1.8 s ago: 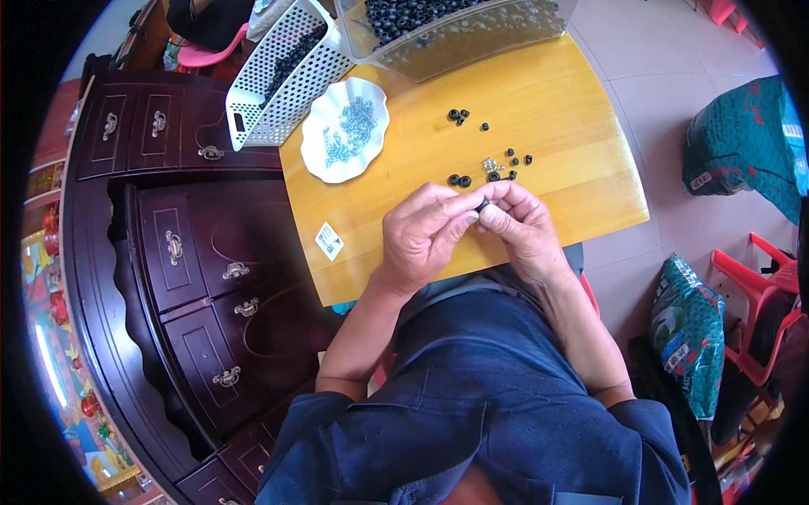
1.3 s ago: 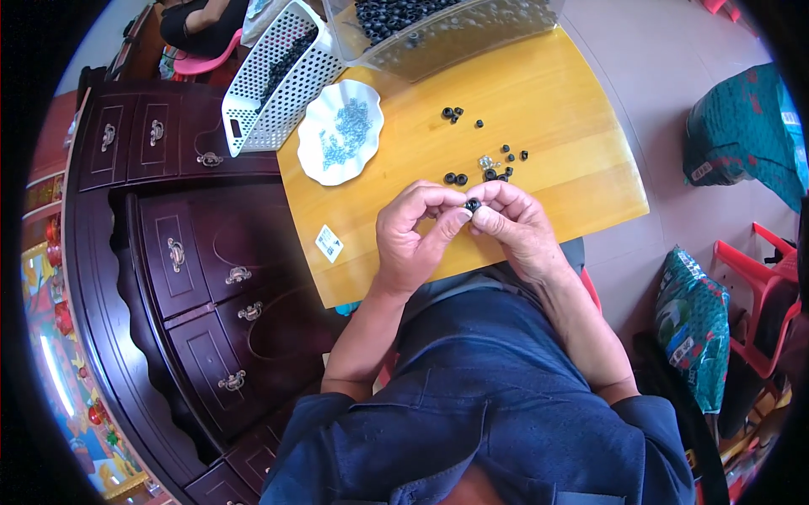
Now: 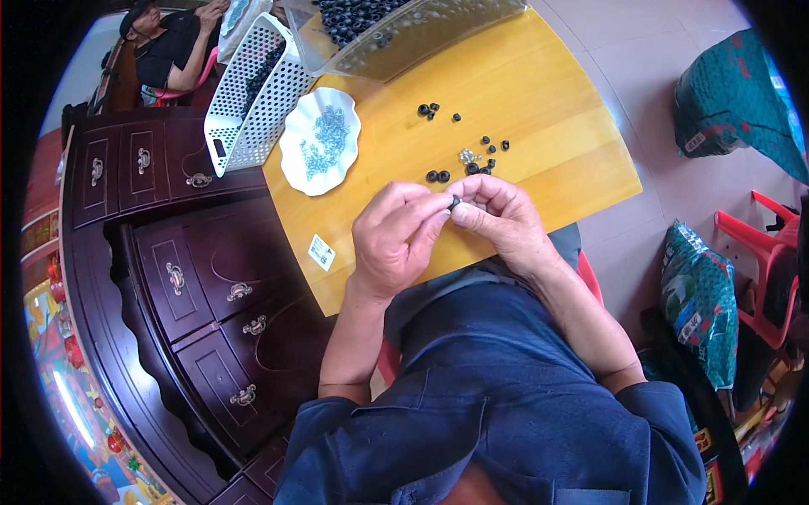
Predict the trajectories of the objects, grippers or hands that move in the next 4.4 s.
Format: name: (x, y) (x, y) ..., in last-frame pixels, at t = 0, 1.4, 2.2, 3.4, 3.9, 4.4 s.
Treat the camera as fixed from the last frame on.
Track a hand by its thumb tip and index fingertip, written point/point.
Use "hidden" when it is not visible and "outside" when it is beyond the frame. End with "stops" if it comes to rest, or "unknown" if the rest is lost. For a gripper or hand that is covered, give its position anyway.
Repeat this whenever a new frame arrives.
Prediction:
black round plastic cap: (454, 202) (449, 210) (450, 205) (450, 228) (449, 244) (451, 240)
small black plastic insert: hidden hidden (429, 210) (441, 229) hidden hidden
left hand: (439, 211)/(447, 195) (424, 135)/(426, 130) (435, 216)/(427, 203) (451, 246)/(436, 229) (452, 273)/(452, 235) (461, 261)/(445, 241)
right hand: (453, 209)/(445, 194) (456, 211)/(446, 204) (458, 207)/(448, 198) (456, 230)/(447, 221) (453, 242)/(447, 240) (453, 236)/(451, 240)

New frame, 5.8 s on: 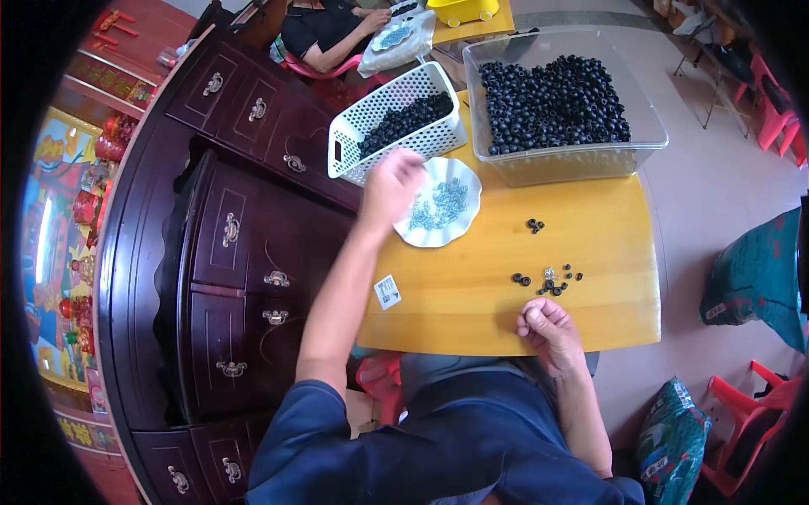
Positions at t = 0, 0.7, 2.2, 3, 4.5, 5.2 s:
black round plastic cap: (532, 223) (532, 223) (506, 317) (510, 315) (515, 309) (532, 298)
left hand: (422, 178)/(423, 164) (524, 240)/(525, 230) (525, 267)/(537, 258) (535, 264)/(539, 258) (539, 238)/(535, 236) (517, 288)/(522, 282)
right hand: (532, 309)/(528, 313) (523, 308)/(517, 309) (517, 314)/(503, 311) (515, 313)/(503, 309) (520, 311)/(511, 303) (541, 300)/(530, 293)

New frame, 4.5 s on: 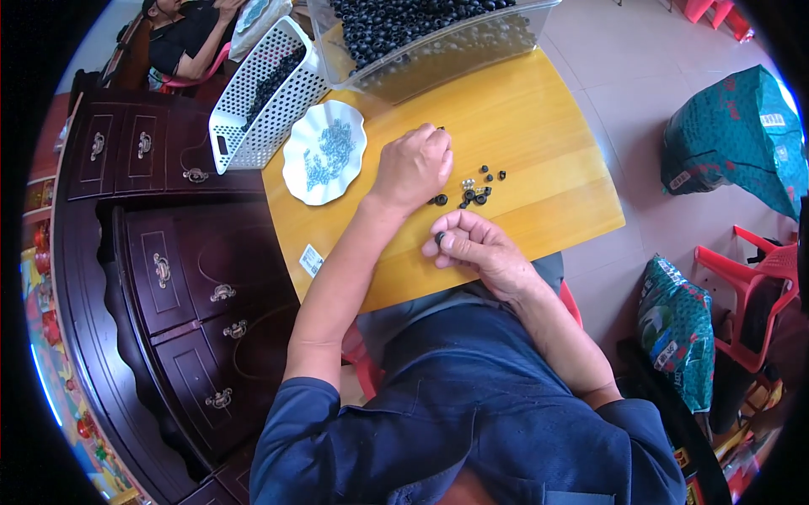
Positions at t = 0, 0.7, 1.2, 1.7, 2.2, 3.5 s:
black round plastic cap: (440, 237) (456, 218) (454, 220) (459, 217) (453, 224) (432, 224)
left hand: (446, 150)/(439, 150) (430, 214)/(432, 205) (444, 221)/(445, 216) (440, 193)/(439, 178) (437, 138)/(444, 121) (417, 161)/(421, 154)
right hand: (443, 239)/(432, 232) (464, 218)/(449, 214) (461, 219)/(443, 213) (470, 217)/(456, 207) (465, 223)/(452, 214) (446, 225)/(430, 215)

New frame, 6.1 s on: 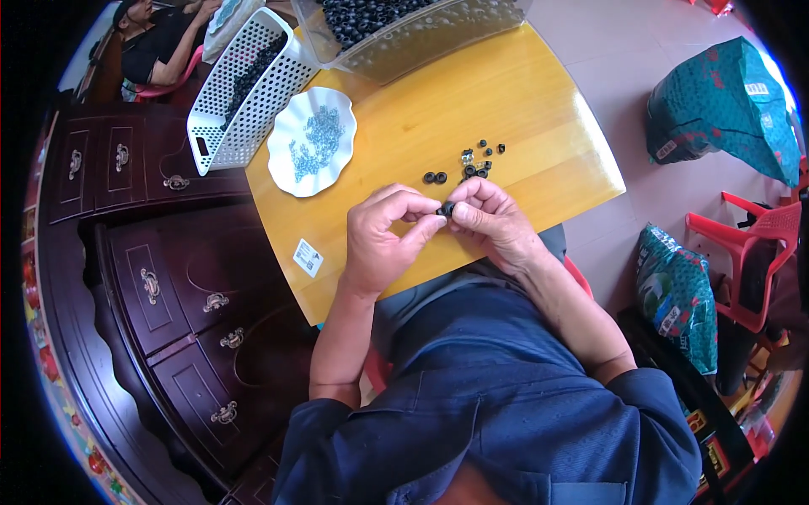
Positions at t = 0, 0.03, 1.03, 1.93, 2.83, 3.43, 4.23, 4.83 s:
black round plastic cap: (449, 208) (449, 208) (443, 233) (445, 240) (424, 226) (409, 216) hidden hidden
left hand: (436, 219)/(433, 209) (437, 218)/(433, 209) (441, 256)/(445, 230) (449, 253)/(445, 238) (447, 246)/(445, 234) (412, 225)/(409, 209) (232, 154)/(231, 149) (396, 207)/(389, 187)
right hand: (458, 206)/(455, 198) (458, 206)/(455, 197) (450, 231)/(460, 219) (447, 236)/(464, 228) (448, 236)/(462, 228) (458, 227)/(464, 220) (455, 225)/(465, 225) (468, 266)/(472, 259)

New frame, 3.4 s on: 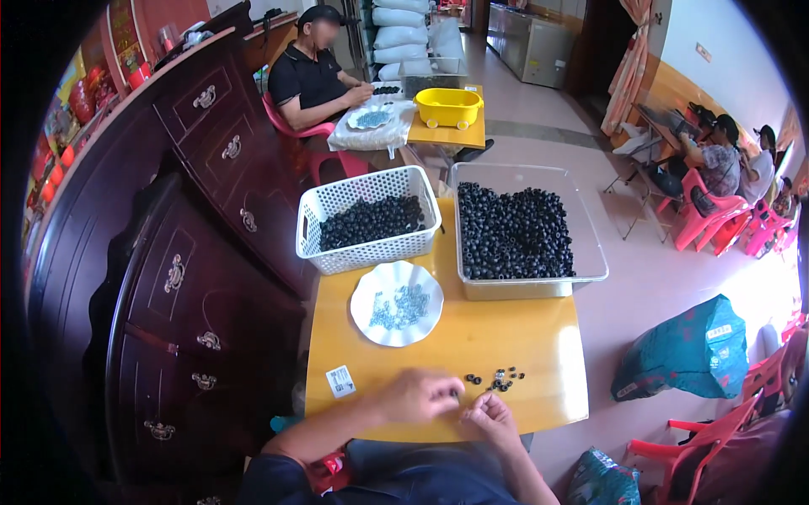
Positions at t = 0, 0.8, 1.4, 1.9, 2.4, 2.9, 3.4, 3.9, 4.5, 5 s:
black round plastic cap: (469, 377) (469, 377) (469, 377) (468, 370) (484, 393) (501, 416) stops
left hand: (453, 399)/(456, 389) (350, 268)/(352, 264) (434, 380)/(437, 365) (467, 366)/(466, 357) (487, 417)/(488, 410) (488, 371)/(484, 361) (493, 369)/(493, 366) (491, 351)/(491, 348) stops
right hand: (472, 411)/(476, 408) (470, 409)/(475, 412) (463, 439)/(467, 435) (492, 414)/(490, 415) (497, 410)/(482, 412) (506, 404)/(494, 401) stops

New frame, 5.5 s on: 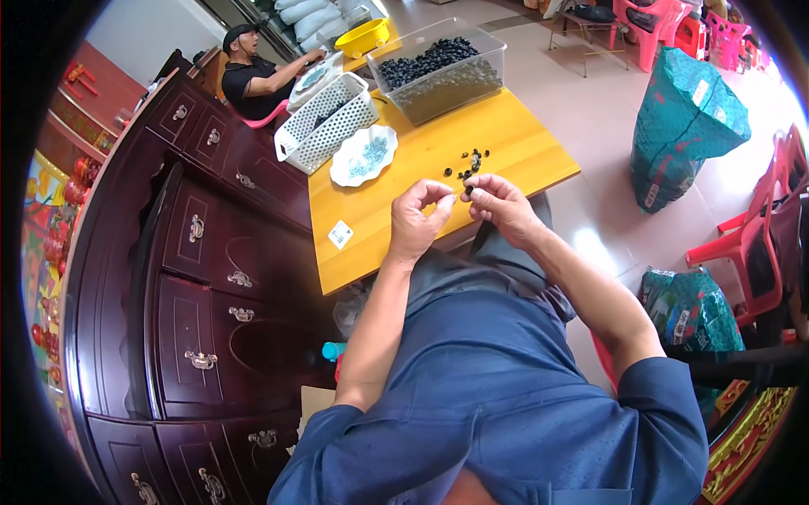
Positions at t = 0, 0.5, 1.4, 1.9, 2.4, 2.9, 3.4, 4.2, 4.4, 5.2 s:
black round plastic cap: (469, 189) (463, 201) (482, 175) (485, 171) (476, 174) (465, 186) (470, 192) (469, 199) (470, 200) (467, 212)
left hand: (451, 198)/(448, 195) (454, 203)/(454, 199) (452, 182)/(450, 173) (459, 178)/(457, 174) (447, 181)/(447, 183) (451, 188)/(452, 184) (462, 194)/(461, 190) (464, 204)/(461, 200) (463, 204)/(461, 199) (470, 224)/(470, 211)
right hand: (477, 192)/(469, 185) (466, 204)/(459, 197) (489, 179)/(477, 174) (493, 174)/(482, 169) (483, 180)/(475, 176) (475, 187)/(467, 183) (480, 191)/(471, 191) (476, 197)/(472, 202) (477, 196)/(469, 201) (473, 208)/(473, 217)

